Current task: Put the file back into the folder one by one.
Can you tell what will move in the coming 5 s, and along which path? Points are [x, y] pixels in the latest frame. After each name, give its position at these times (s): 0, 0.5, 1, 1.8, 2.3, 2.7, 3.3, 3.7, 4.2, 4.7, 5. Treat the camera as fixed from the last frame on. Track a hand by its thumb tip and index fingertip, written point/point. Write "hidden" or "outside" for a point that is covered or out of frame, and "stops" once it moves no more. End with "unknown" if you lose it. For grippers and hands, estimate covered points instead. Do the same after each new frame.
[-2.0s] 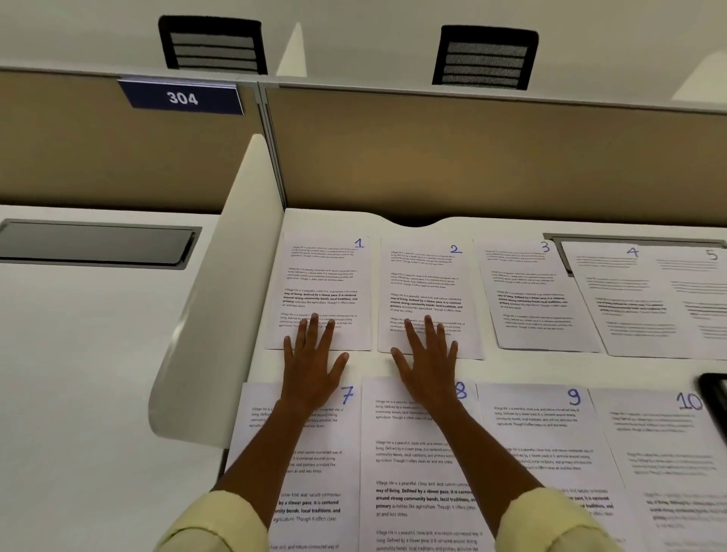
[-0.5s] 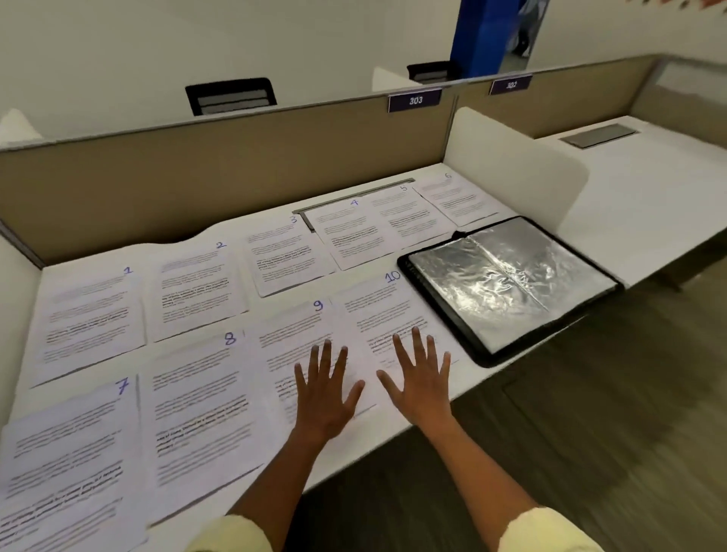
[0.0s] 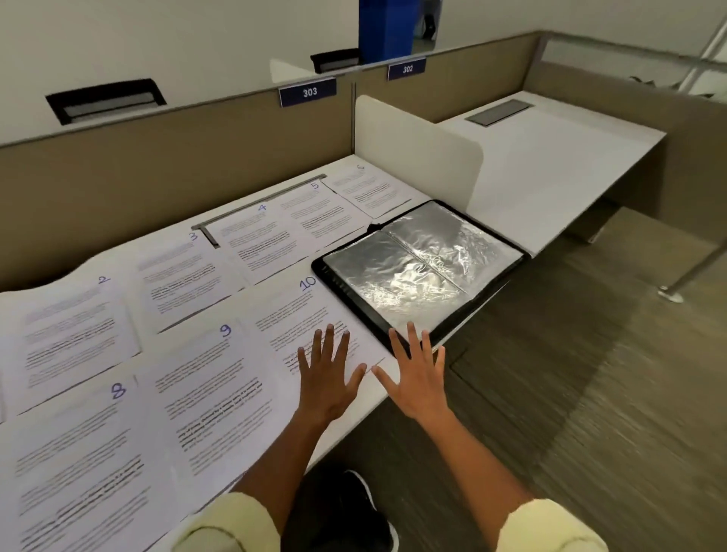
clear plastic folder sleeves: [392, 282] [392, 282] [392, 282] [394, 285] [393, 270] [439, 249] stops
left hand: [363, 363]/[342, 330] [391, 308]/[371, 285] [395, 297]/[373, 280] [390, 316]/[372, 306] [417, 305]/[388, 295] [459, 284]/[430, 271] [474, 288]/[451, 269] [478, 288]/[453, 267] [484, 285]/[456, 266] [451, 275]/[418, 260] [420, 293]/[381, 281]
right hand: [376, 366]/[394, 328] [400, 319]/[415, 287] [398, 330]/[407, 302] [421, 320]/[405, 306] [443, 276]/[438, 278] [488, 250]/[488, 259] [492, 259]/[490, 241] [479, 267]/[473, 253] [483, 267]/[476, 252] [453, 259]/[444, 239] [417, 280]/[404, 256]

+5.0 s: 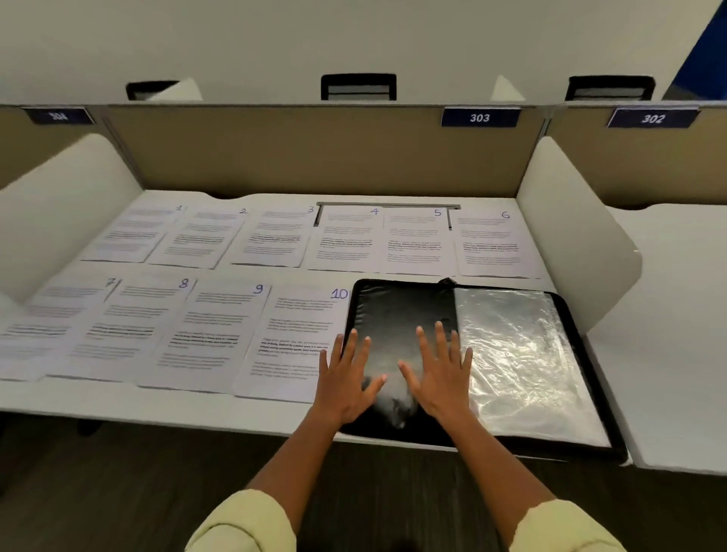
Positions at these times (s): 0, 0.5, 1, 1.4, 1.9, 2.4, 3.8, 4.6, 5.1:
printed sheet numbered 1: [135, 232] [135, 232] [135, 232] [135, 232] [135, 232] [135, 232] [136, 231] [131, 222] [132, 217]
left hand: [385, 375]/[366, 335] [259, 356]/[242, 322] [164, 340]/[153, 311] [148, 301]/[142, 283] [132, 266]/[128, 252] [120, 248]/[117, 238] [131, 246]/[124, 231] [110, 233]/[109, 228] [105, 217]/[113, 223]
right hand: [402, 361]/[422, 329] [272, 343]/[297, 306] [178, 327]/[206, 294] [159, 286]/[184, 258] [141, 250]/[165, 228] [126, 232]/[158, 218] [159, 206]/[183, 195] [156, 220]/[153, 216] [150, 210]/[158, 207]

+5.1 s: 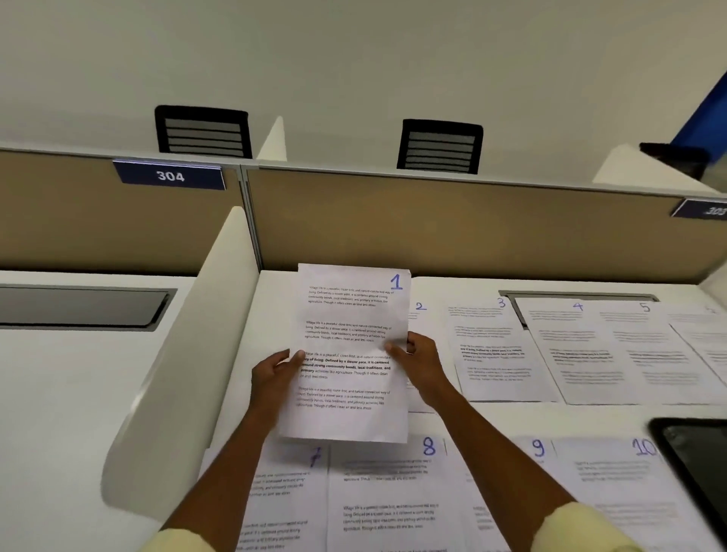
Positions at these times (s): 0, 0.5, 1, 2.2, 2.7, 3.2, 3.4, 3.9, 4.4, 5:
printed sheet numbered 1: [348, 352] [425, 413] outside outside outside outside outside outside outside outside
left hand: [305, 353]/[296, 353] [389, 406]/[385, 401] [546, 533]/[534, 516] outside outside outside outside outside outside outside
right hand: [382, 343]/[387, 335] [462, 408]/[466, 403] outside outside outside outside outside outside outside outside

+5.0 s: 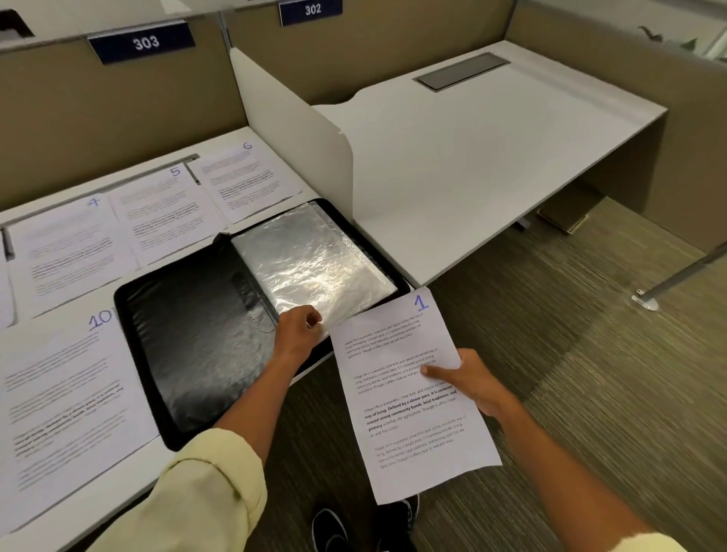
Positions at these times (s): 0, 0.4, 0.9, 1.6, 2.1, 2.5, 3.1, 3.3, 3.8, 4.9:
printed sheet numbered 1: [410, 394] [412, 395] [397, 380] [386, 401] [384, 383] [385, 380] [386, 376] [389, 372] [386, 362] [380, 377]
left hand: [316, 327]/[320, 323] [316, 326]/[318, 319] [316, 325]/[319, 314] [324, 328]/[325, 333] [323, 324]/[326, 327] [352, 301]/[353, 303] [367, 287]/[367, 287] [368, 289]/[368, 289] [360, 324]/[342, 302] [338, 357]/[321, 326]
right hand: [422, 371]/[423, 359] [427, 372]/[427, 360] [409, 363]/[412, 352] [395, 372]/[396, 359] [387, 355]/[386, 342] [392, 309]/[383, 311] [383, 297]/[384, 308] [380, 289]/[384, 309] [379, 294]/[390, 312] [448, 363]/[427, 373]

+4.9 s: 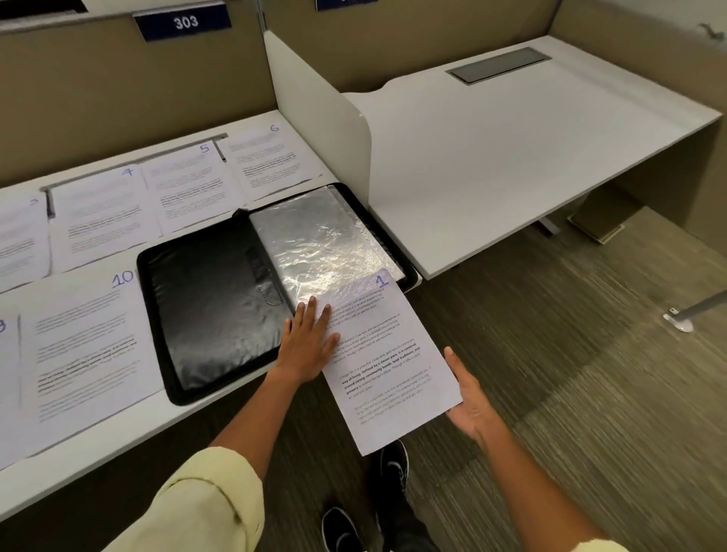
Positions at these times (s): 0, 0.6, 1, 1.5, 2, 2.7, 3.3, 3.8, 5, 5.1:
printed sheet numbered 1: [377, 359] [376, 358] [371, 340] [367, 326] [349, 293] [336, 275] [328, 261] [320, 252] [314, 246] [315, 245]
left hand: [338, 335]/[325, 303] [322, 341]/[309, 310] [325, 336]/[313, 308] [324, 338]/[313, 311] [332, 343]/[313, 308] [324, 337]/[307, 303] [330, 336]/[310, 303] stops
right hand: [446, 350]/[425, 360] [397, 407]/[406, 394] [392, 382]/[400, 368] [381, 389]/[387, 381] [364, 347]/[370, 337] [361, 329]/[365, 325] [348, 312]/[351, 309] [345, 299]/[348, 297] [345, 278]/[343, 283] [350, 281]/[345, 285]

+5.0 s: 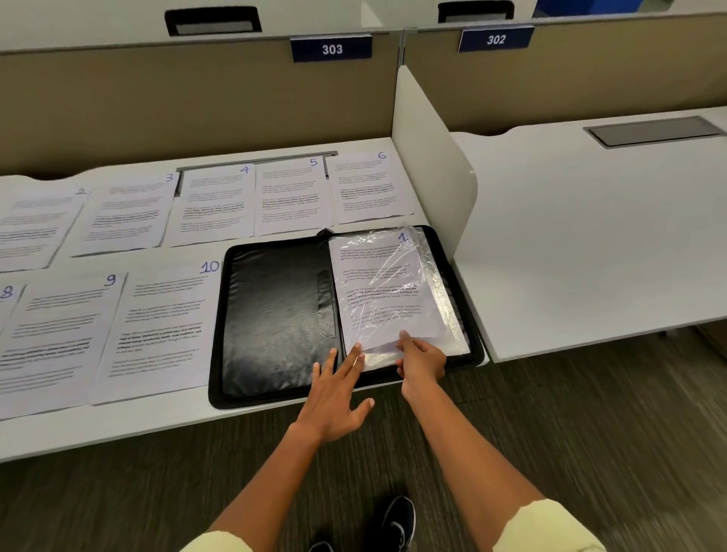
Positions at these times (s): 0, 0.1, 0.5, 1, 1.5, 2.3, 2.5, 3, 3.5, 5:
left hand: [374, 400]/[363, 351] [372, 396]/[364, 352] [383, 362]/[382, 350] [402, 346]/[399, 345] [410, 364]/[390, 326] [385, 323]/[362, 294] [381, 303]/[356, 277] [375, 281]/[355, 257] [373, 266]/[353, 243] [396, 301]/[373, 273]
right hand: [404, 336]/[400, 341] [408, 340]/[402, 343] [401, 345]/[401, 342] [405, 341]/[402, 344] [452, 330]/[458, 324] [397, 303]/[415, 277] [400, 292]/[417, 273] [390, 279]/[408, 253] [381, 256]/[400, 228] [422, 286]/[431, 274]

